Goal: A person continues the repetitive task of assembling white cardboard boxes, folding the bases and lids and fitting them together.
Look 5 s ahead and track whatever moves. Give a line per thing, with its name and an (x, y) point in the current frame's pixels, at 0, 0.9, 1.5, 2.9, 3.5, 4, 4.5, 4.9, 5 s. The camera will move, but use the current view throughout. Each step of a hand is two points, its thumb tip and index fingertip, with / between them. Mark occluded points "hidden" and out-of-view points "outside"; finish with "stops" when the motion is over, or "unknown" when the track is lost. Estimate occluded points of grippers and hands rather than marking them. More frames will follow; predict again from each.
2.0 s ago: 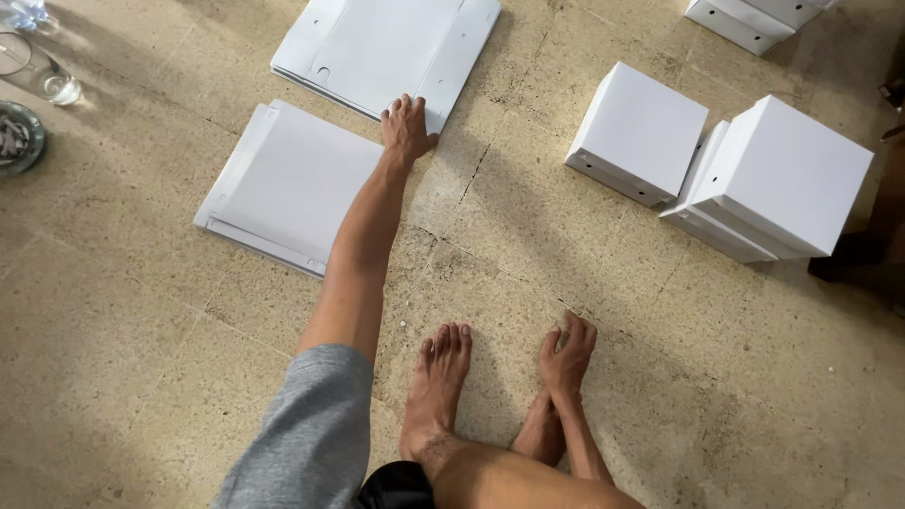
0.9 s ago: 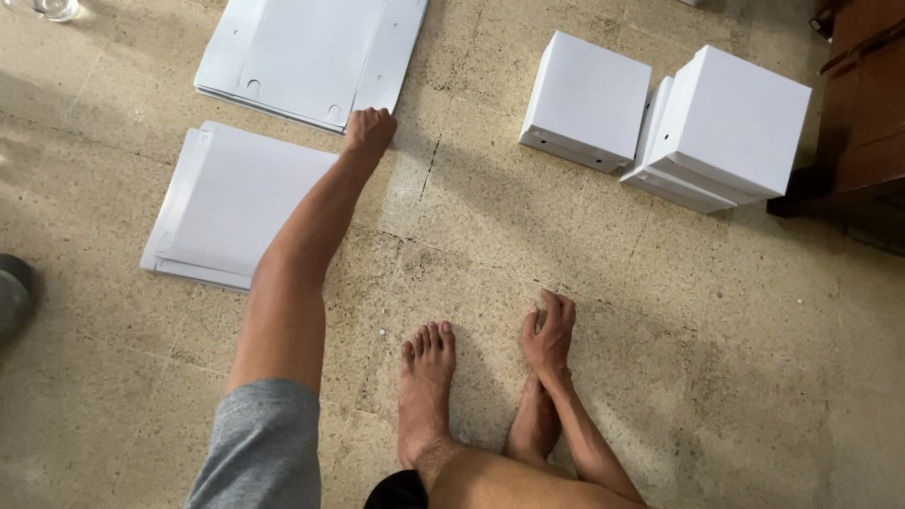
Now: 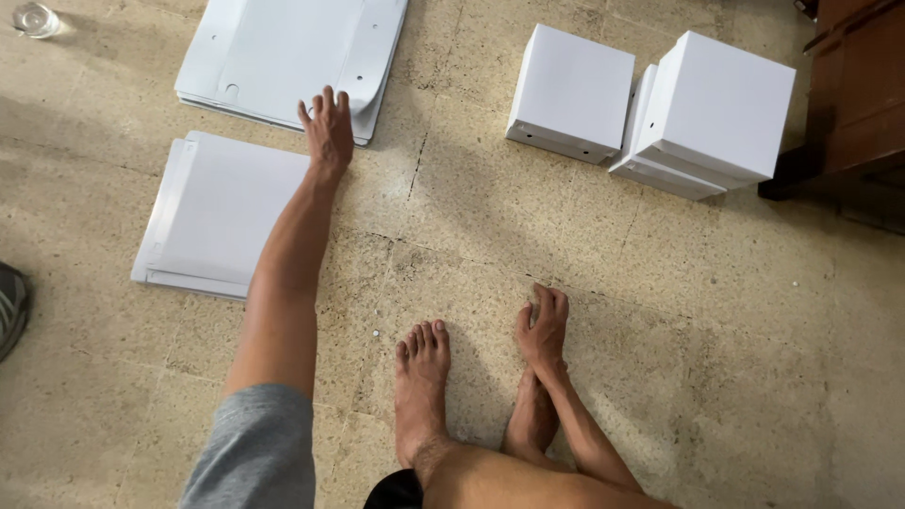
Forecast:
white and grey cardboard box blank: (290, 47) (319, 10) (534, 192) (573, 285) (559, 280) (550, 280) (565, 281) (563, 278) (562, 274)
left hand: (336, 118)/(341, 101) outside (366, 229)/(357, 224) (491, 235)/(485, 194) (505, 252)/(500, 206) (506, 252)/(504, 210) (483, 232)/(483, 196) (442, 216)/(442, 205) (443, 207)/(443, 196)
right hand: (528, 306)/(535, 286) (532, 299)/(538, 282) (565, 255)/(561, 252) (591, 257)/(597, 236) (546, 247)/(574, 222) (519, 250)/(548, 219) (569, 257)/(575, 236) (592, 258)/(585, 264) (594, 258)/(588, 260)

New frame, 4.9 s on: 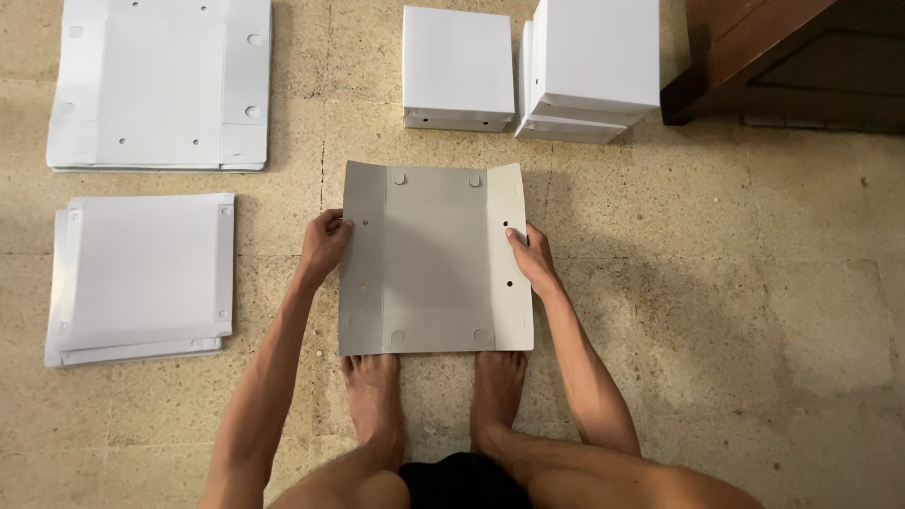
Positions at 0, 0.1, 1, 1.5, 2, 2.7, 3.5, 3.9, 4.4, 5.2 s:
white and grey cardboard box blank: (437, 259) (436, 256) (381, 263) (370, 260) (363, 260) stops
left hand: (353, 222)/(353, 211) (353, 212)/(352, 201) (488, 335)/(470, 279) (438, 300)/(432, 308) (434, 286)/(426, 302) (421, 287)/(415, 303) (426, 289)/(421, 304) (421, 297)/(421, 294) stops
right hand: (509, 227)/(506, 234) (509, 227)/(507, 229) (444, 322)/(457, 332) (464, 295)/(457, 313) (442, 285)/(442, 293) (426, 299)/(430, 302) (428, 300)/(431, 304) (425, 297)/(428, 302) stops

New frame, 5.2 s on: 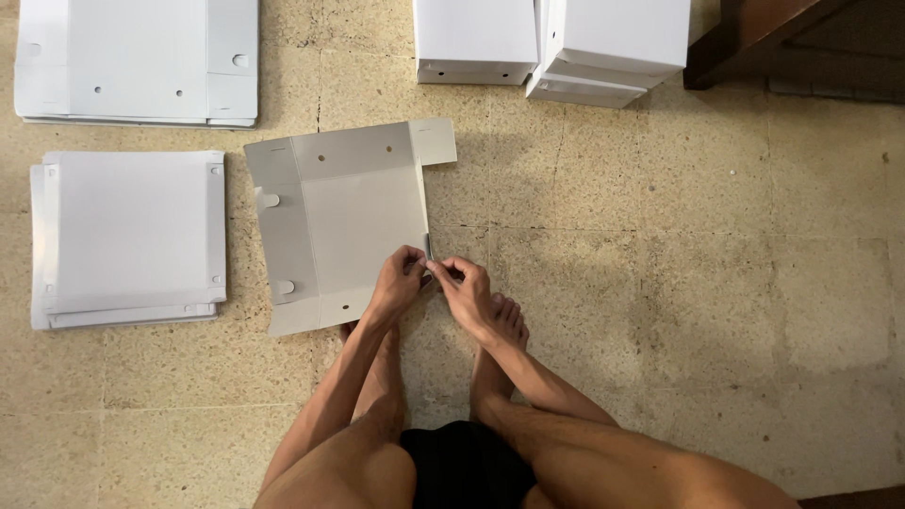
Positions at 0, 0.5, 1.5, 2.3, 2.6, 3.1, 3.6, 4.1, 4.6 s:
white and grey cardboard box blank: (355, 228) (359, 228) (378, 217) (388, 216) (378, 219) (372, 224) stops
left hand: (425, 260)/(425, 260) (433, 260)/(430, 256) (463, 197)/(449, 173) (485, 227)/(472, 209) (439, 193)/(439, 198) (461, 195)/(457, 197) (459, 197)/(454, 202) stops
right hand: (430, 262)/(433, 272) (428, 266)/(443, 273) (438, 277)/(446, 284) (477, 171)/(483, 178) (462, 206)/(470, 208) (447, 222)/(466, 215) (468, 201)/(464, 210) (458, 205)/(461, 212) (458, 207)/(462, 211)

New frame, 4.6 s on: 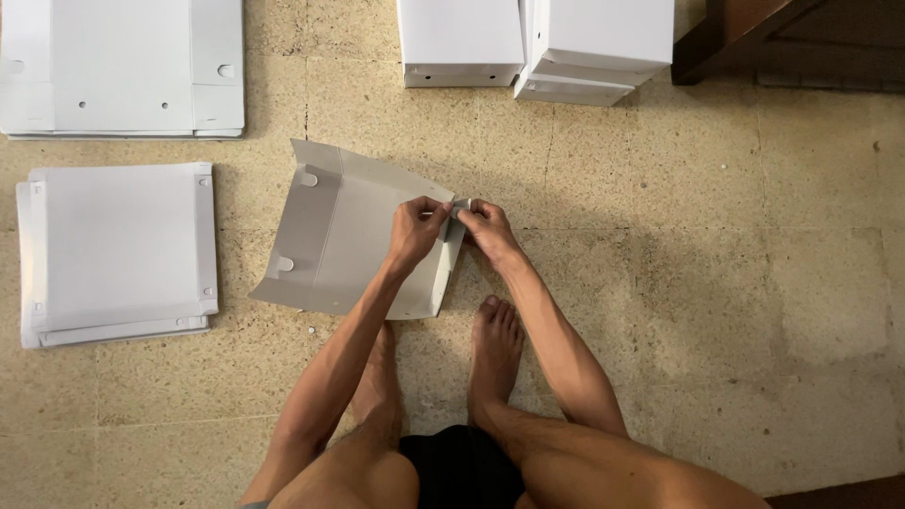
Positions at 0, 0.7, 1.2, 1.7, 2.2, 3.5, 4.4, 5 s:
white and grey cardboard box blank: (363, 233) (362, 233) (361, 234) (358, 234) (360, 233) (372, 211) (385, 219) (418, 195)
left hand: (450, 205)/(448, 212) (449, 208)/(448, 217) (448, 207)/(447, 213) (444, 212)/(450, 211) (450, 222)/(454, 214) (435, 273)/(445, 272) (444, 306)/(426, 305) (373, 282)/(376, 275)
right hand: (448, 213)/(452, 216) (450, 214)/(453, 219) (450, 212)/(455, 214) (456, 211)/(454, 218) (457, 213)/(450, 221) (464, 250)/(457, 225) (459, 233)/(469, 224) (494, 241)/(499, 233)

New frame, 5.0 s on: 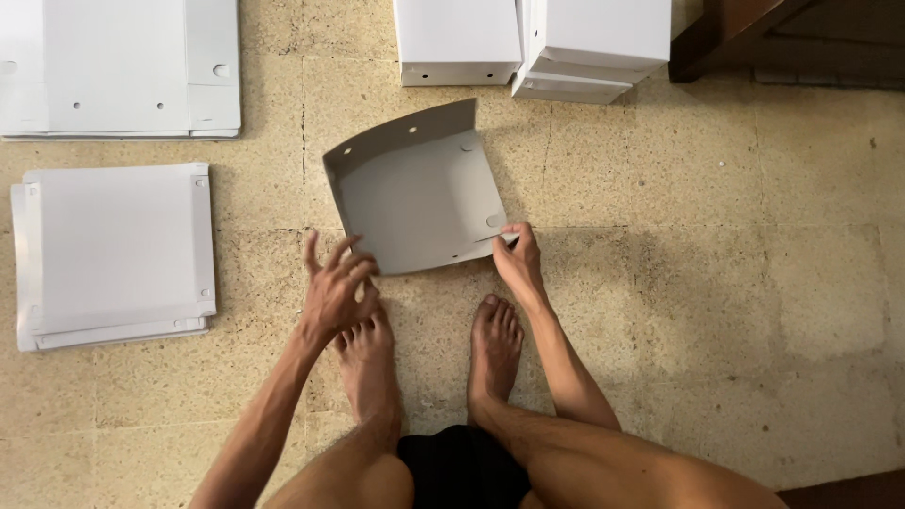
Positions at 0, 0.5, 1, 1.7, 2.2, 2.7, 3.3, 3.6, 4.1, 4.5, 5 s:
white and grey cardboard box blank: (417, 195) (390, 206) (386, 205) (387, 207) (377, 202) (376, 203) (363, 209) (364, 212) (362, 213) (354, 212) (348, 214)
left hand: (373, 282)/(375, 276) (446, 290)/(436, 289) (441, 280)/(435, 281) (409, 260)/(405, 275) (417, 258)/(414, 274) (417, 260)/(411, 273) (421, 267)/(415, 275) stops
right hand: (493, 241)/(499, 232) (457, 275)/(461, 287) (455, 254)/(452, 258) (444, 260)/(443, 272) (422, 263)/(433, 278) (418, 268)/(426, 278) (416, 265)/(420, 271) (421, 267)/(421, 273) (421, 270)/(422, 276) (426, 269)/(423, 272) (427, 268)/(421, 265)

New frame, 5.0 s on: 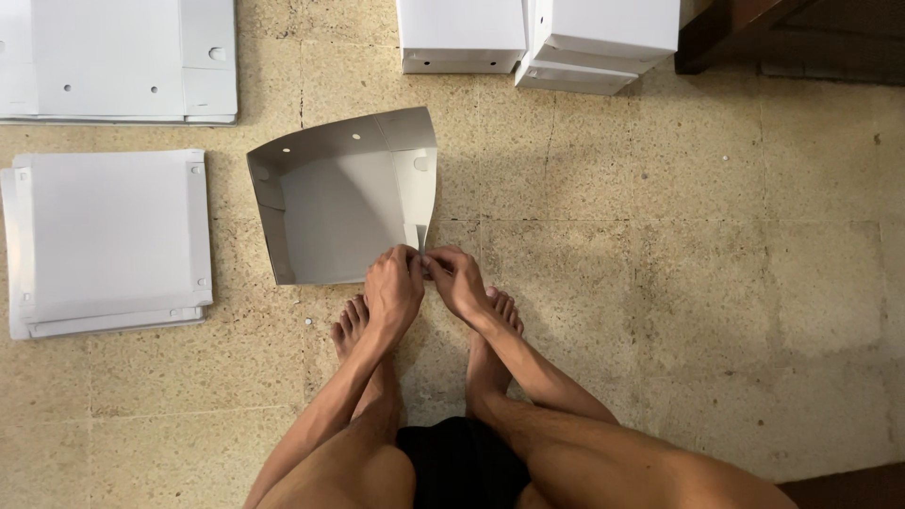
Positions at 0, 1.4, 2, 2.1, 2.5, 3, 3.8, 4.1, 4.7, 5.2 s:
white and grey cardboard box blank: (346, 202) (357, 214) (356, 240) (355, 240) (355, 244) (370, 241) (394, 227) stops
left hand: (418, 261)/(414, 263) (420, 258)/(421, 245) (407, 181)/(415, 182) (407, 194)/(410, 197) (408, 192)/(399, 158) (433, 192)/(414, 184) (459, 192)/(452, 182) (459, 192)/(452, 183) (454, 190)/(454, 180) (451, 184)/(449, 183)
right hand: (427, 258)/(420, 256) (419, 262)/(432, 284) (423, 267)/(442, 281) (422, 266)/(439, 280) (432, 263)/(444, 278) (443, 272)/(454, 285) (451, 276)/(463, 284) (457, 266)/(465, 276) (460, 208)/(471, 229) (458, 182)/(463, 198)

